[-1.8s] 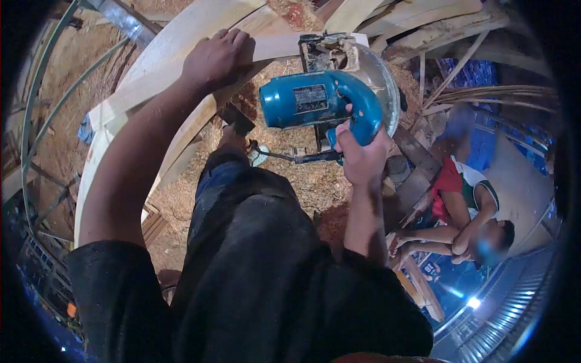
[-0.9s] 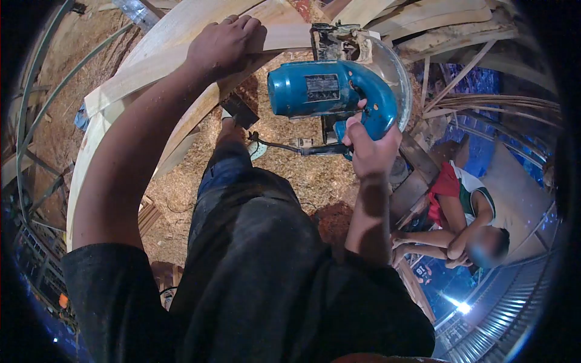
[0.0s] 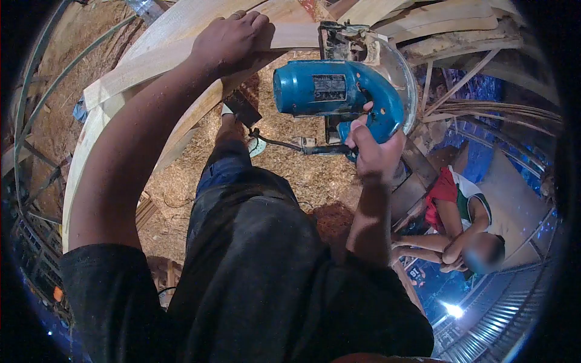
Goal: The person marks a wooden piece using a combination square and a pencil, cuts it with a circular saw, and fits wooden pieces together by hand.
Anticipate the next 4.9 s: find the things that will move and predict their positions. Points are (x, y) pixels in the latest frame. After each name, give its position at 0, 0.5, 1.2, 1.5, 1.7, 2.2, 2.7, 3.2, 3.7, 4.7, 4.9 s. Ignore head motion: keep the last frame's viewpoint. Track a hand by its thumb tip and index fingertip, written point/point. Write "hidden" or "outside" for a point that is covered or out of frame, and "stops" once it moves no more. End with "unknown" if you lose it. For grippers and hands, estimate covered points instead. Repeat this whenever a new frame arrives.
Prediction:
teal circular saw: (346, 90) (344, 79) (341, 71) (340, 66) (340, 66) (341, 66) (338, 56) (338, 52) (338, 28) (338, 263) (307, 297)
short thick wooden beam: (236, 44) (235, 47) (234, 52) (234, 53) (234, 52) (234, 54) (235, 58) (236, 60) (235, 63) (256, 20) outside
left hand: (260, 51)/(259, 23) (266, 54)/(258, 24) (265, 52)/(261, 26) (265, 52)/(261, 26) (259, 56)/(260, 24) (250, 57)/(260, 27) (254, 55)/(259, 29) (250, 67)/(261, 30) (245, 57)/(262, 29) (301, 96)/(331, 76) (312, 181)/(321, 169)
right hand: (356, 121)/(366, 105) (354, 116)/(364, 100) (354, 112)/(366, 98) (354, 109)/(367, 93) (355, 108)/(368, 92) (355, 110)/(366, 93) (354, 102)/(367, 85) (355, 99)/(367, 81) (354, 72)/(361, 47) (333, 266)/(338, 262) (299, 296)/(299, 294)

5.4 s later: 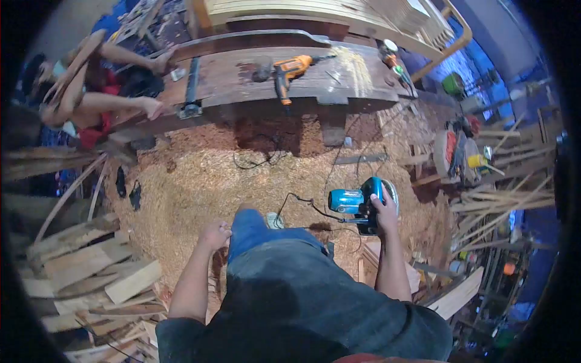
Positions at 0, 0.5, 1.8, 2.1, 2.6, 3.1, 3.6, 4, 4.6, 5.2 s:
teal circular saw: (365, 204) (389, 157) (368, 68) stops
short wide wooden board: (340, 359) (340, 359) (340, 359) (340, 359) (340, 359) (340, 359) (339, 357) (345, 349) (388, 303) (396, 265)
left hand: (229, 233)/(224, 227) (252, 171)/(248, 173) (335, 202)/(332, 202) (348, 234)/(345, 235) (351, 288)/(348, 289) (315, 308)/(311, 305) (336, 339)/(337, 332) (345, 357)/(343, 353) (407, 308)/(393, 315) (414, 271)/(410, 268)
right hand: (372, 195)/(379, 181) (382, 144)/(380, 129) (361, 85)/(358, 81) (356, 125)/(353, 126) (319, 201)/(314, 195) (363, 338)/(358, 334) (283, 362)/(282, 357) (298, 351)/(297, 349) (394, 332)/(393, 333) (405, 304)/(403, 301)

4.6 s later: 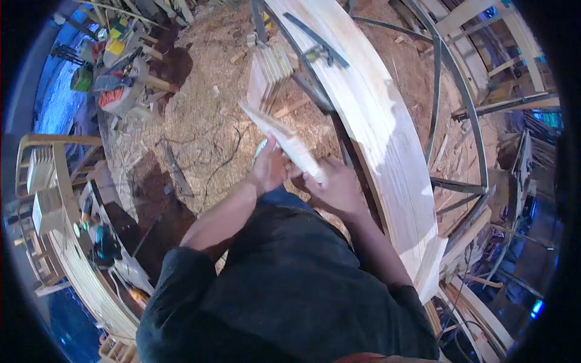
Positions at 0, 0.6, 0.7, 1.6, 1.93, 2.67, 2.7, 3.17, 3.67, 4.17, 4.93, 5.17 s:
short wide wooden board: (283, 143) (243, 115) (242, 117) (236, 93) (240, 91) (258, 82) stops
combination square: (320, 47) (320, 47) (320, 47) (320, 47) (320, 47) (321, 51) (319, 54) (244, 161) (138, 238) (133, 262) hidden hidden
left hand: (272, 134)/(295, 141) (235, 104)/(235, 107) (235, 103)/(235, 105) (234, 75)/(236, 76) (240, 75)/(240, 77) (313, 56)/(309, 66) (312, 59)/(308, 69) (243, 178)/(241, 176) (149, 241)/(152, 240) (140, 269)/(143, 267) (181, 183)/(182, 181) (205, 173)/(204, 170)
right hand: (308, 178)/(314, 167) (275, 121)/(275, 117) (301, 139)/(303, 138) (318, 183)/(322, 186) (316, 185)/(320, 188) (335, 227)/(335, 227) (336, 229)/(336, 228) (355, 221)/(353, 219) (299, 190)/(302, 190) (191, 183)/(198, 176) (294, 251)/(298, 245) (342, 279)/(346, 274)

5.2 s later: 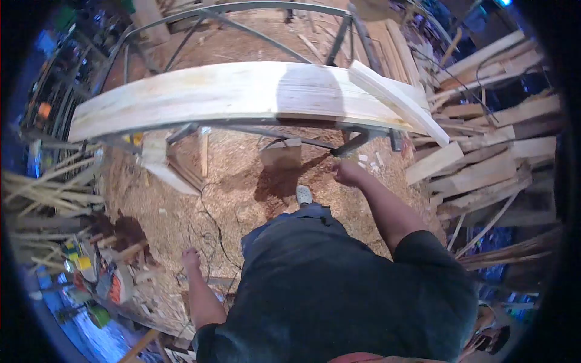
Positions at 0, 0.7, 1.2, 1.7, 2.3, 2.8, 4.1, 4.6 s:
short thick wooden beam: (401, 102) (387, 91) (380, 91) (298, 135) (170, 269) (146, 299) (105, 290) (105, 287)
left hand: (196, 247)/(195, 247) (251, 208)/(247, 208) (265, 207)/(259, 207) (270, 201)/(266, 194) (209, 266)/(196, 263) (154, 289)/(159, 285) (113, 283)/(119, 280) (115, 284)/(120, 284)
right hand: (337, 176)/(336, 170) (403, 102)/(406, 102) (400, 114)/(403, 104) (340, 153)/(338, 140) (184, 249)/(171, 249) (189, 196)/(190, 188) (93, 209)/(96, 203) (98, 205)/(101, 200)

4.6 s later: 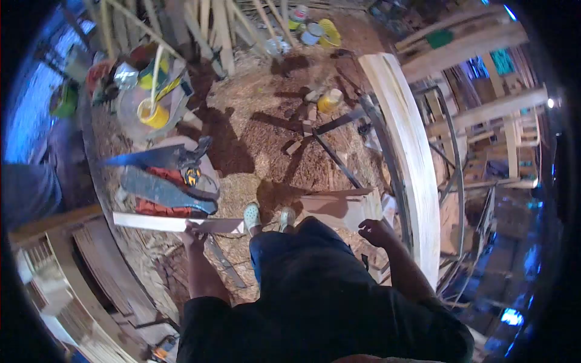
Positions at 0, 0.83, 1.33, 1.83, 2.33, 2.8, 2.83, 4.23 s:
pair of long pale planks: (409, 172) (421, 176) (454, 164) (448, 210) (453, 212) (452, 212) (452, 213) (471, 179)
left hand: (185, 222)/(186, 223) (354, 121)/(352, 115) (409, 133)/(414, 123) (408, 147)/(402, 141) (405, 123)/(414, 120) (410, 106)/(417, 108) (411, 108)/(418, 110) (425, 166)/(433, 162)
right hand: (360, 232)/(361, 226) (421, 234)/(416, 227) (420, 233)/(415, 227) (417, 236)/(409, 234) (421, 242)/(416, 236) (438, 228)/(432, 229) (436, 229)/(430, 231) (435, 220)/(427, 214)

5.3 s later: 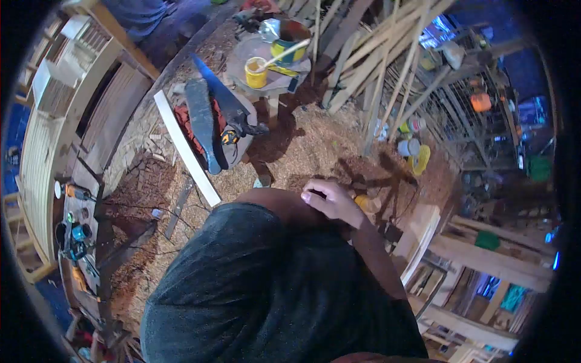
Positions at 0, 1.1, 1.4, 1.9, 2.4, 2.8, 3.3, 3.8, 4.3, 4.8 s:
left hand: (297, 188)/(296, 183) (244, 196)/(240, 199) (268, 206)/(265, 208) (269, 244)/(267, 244) (263, 303)/(265, 301) (250, 295)/(250, 293) (184, 292)/(187, 292) (152, 264)/(155, 266) (115, 238)/(119, 238) (109, 213)/(113, 216)
right hand: (303, 197)/(305, 197) (276, 143)/(274, 141) (283, 128)/(283, 125) (247, 197)/(246, 193) (216, 265)/(214, 257) (204, 235)/(202, 228) (171, 209)/(177, 205) (177, 197)/(183, 197) (121, 187)/(127, 187) (122, 136)/(126, 136)

